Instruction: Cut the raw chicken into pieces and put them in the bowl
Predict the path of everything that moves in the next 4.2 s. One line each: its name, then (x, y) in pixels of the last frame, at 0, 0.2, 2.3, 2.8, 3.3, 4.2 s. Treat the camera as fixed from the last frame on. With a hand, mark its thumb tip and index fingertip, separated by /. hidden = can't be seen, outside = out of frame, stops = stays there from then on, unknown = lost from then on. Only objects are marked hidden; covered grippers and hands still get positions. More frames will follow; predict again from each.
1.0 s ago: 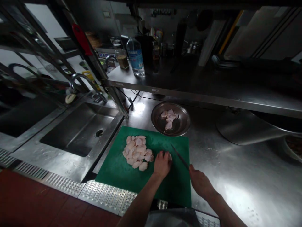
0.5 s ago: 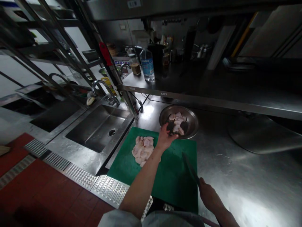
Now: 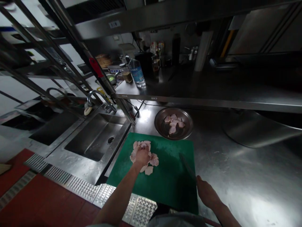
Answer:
kitchen knife: (189, 169) (189, 169) (177, 167) (178, 172) (193, 165) (183, 169)
raw chicken piece: (144, 146) (155, 150) (174, 162) (174, 163) (175, 162) hidden
left hand: (146, 155)/(148, 150) (159, 156)/(161, 153) (170, 165)/(173, 166) (169, 166)/(172, 167) (175, 167)/(175, 162) (156, 155)/(156, 152)

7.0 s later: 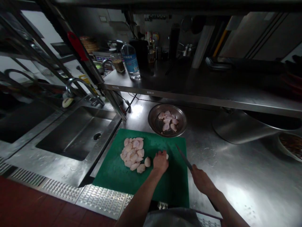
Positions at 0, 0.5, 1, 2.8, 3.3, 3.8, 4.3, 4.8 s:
kitchen knife: (185, 160) (183, 169) (179, 164) hidden hidden (180, 161) (185, 168) (181, 166)
raw chicken piece: hidden hidden (139, 147) (165, 155) (165, 155) (167, 155) (158, 121) (158, 121)
left hand: (165, 162)/(165, 154) (150, 143)/(153, 140) (143, 153)/(144, 152) (163, 159)/(166, 158) (163, 159)/(165, 159) (165, 161)/(167, 155) (148, 131)/(148, 128) (153, 147)/(154, 145)
right hand: (194, 173)/(191, 171) (192, 180)/(189, 183) (190, 178)/(185, 176) unknown

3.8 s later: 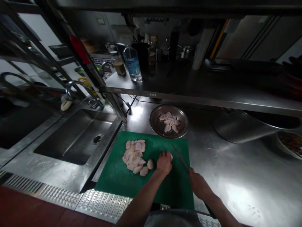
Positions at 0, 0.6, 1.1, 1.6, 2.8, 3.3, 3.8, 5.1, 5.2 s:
kitchen knife: (183, 161) (188, 168) (183, 166) (183, 166) hidden (175, 168) (192, 166) (182, 165) (181, 163)
raw chicken piece: (170, 156) (160, 123) stops
raw chicken piece: hidden hidden (154, 150) (168, 159) (168, 158) (169, 158) (173, 159) hidden hidden
left hand: (168, 162)/(169, 156) (150, 133)/(149, 130) (155, 148)/(156, 147) (162, 157)/(160, 156) (166, 162)/(169, 162) (165, 162)/(168, 162) (171, 164)/(174, 161) (166, 162)/(167, 158) (168, 164)/(169, 159)
right hand: (190, 177)/(186, 176) (196, 180)/(193, 183) (193, 181)/(189, 181) (192, 179)/(189, 177) unknown

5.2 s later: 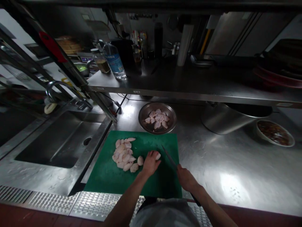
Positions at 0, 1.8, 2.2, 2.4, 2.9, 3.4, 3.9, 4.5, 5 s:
kitchen knife: (171, 158) (161, 164) (168, 155) (180, 160) (180, 166) (173, 163) (170, 160) (171, 163) (171, 161)
raw chicken piece: (131, 139) (131, 139) (131, 139) (131, 139) (143, 145) (156, 152) (158, 155) stops
left hand: (158, 160)/(159, 155) (153, 161)/(155, 162) (155, 160)/(155, 156) (159, 163)/(161, 158) (134, 135)/(136, 130) (154, 155)/(157, 151) (156, 156)/(156, 155) (153, 166)/(158, 161) (156, 159)/(158, 158)
right hand: (181, 172)/(177, 170) (173, 173)/(168, 168) (176, 167)/(174, 167) (186, 171)/(183, 173) (186, 175)/(183, 179) (181, 174)/(178, 174) (178, 169)/(176, 169) (179, 173)/(178, 171) (183, 173)/(178, 168)

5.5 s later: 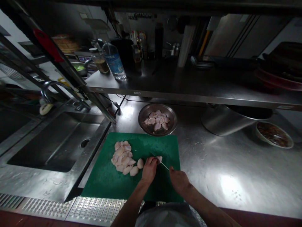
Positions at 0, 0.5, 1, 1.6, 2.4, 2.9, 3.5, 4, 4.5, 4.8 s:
kitchen knife: (162, 163) (163, 167) (167, 158) (180, 166) (164, 166) (154, 163) (153, 166) (162, 165) (177, 171) (174, 169)
raw chicken piece: (140, 163) (140, 163) (140, 163) (140, 163) (149, 163) (150, 161) (150, 162) (150, 162) (159, 136) hidden
left hand: (155, 162)/(159, 162) (154, 164)/(157, 163) (156, 161)/(157, 160) (143, 142)/(149, 140) (148, 167)/(146, 163) (149, 166)/(152, 166) (147, 167)/(151, 165) (149, 165)/(150, 164) (159, 143)/(158, 138) (125, 149)/(123, 148)
right hand: (171, 175)/(170, 170) (174, 176)/(169, 170) (177, 172)/(173, 168) (187, 176)/(185, 178) (176, 177)/(171, 170) (168, 172)/(164, 168) (166, 177)/(163, 171) (170, 174)/(167, 170) (184, 179)/(182, 184) (181, 179)/(178, 181)

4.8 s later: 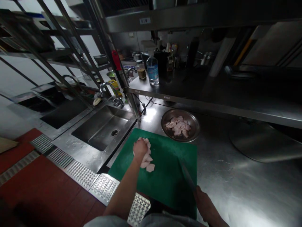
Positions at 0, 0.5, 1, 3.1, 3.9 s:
kitchen knife: (189, 178) (187, 170) (187, 166) (199, 177) hidden
raw chicken piece: (141, 141) (173, 157) (174, 161) (180, 165) hidden
left hand: (147, 143)/(145, 142) (171, 160)/(170, 157) (171, 164)/(174, 164) (177, 169)/(179, 162) (139, 140)/(137, 141)
right hand: (196, 191)/(192, 192) (194, 185)/(191, 183) (196, 182)/(192, 178) (206, 193)/(201, 191) unknown

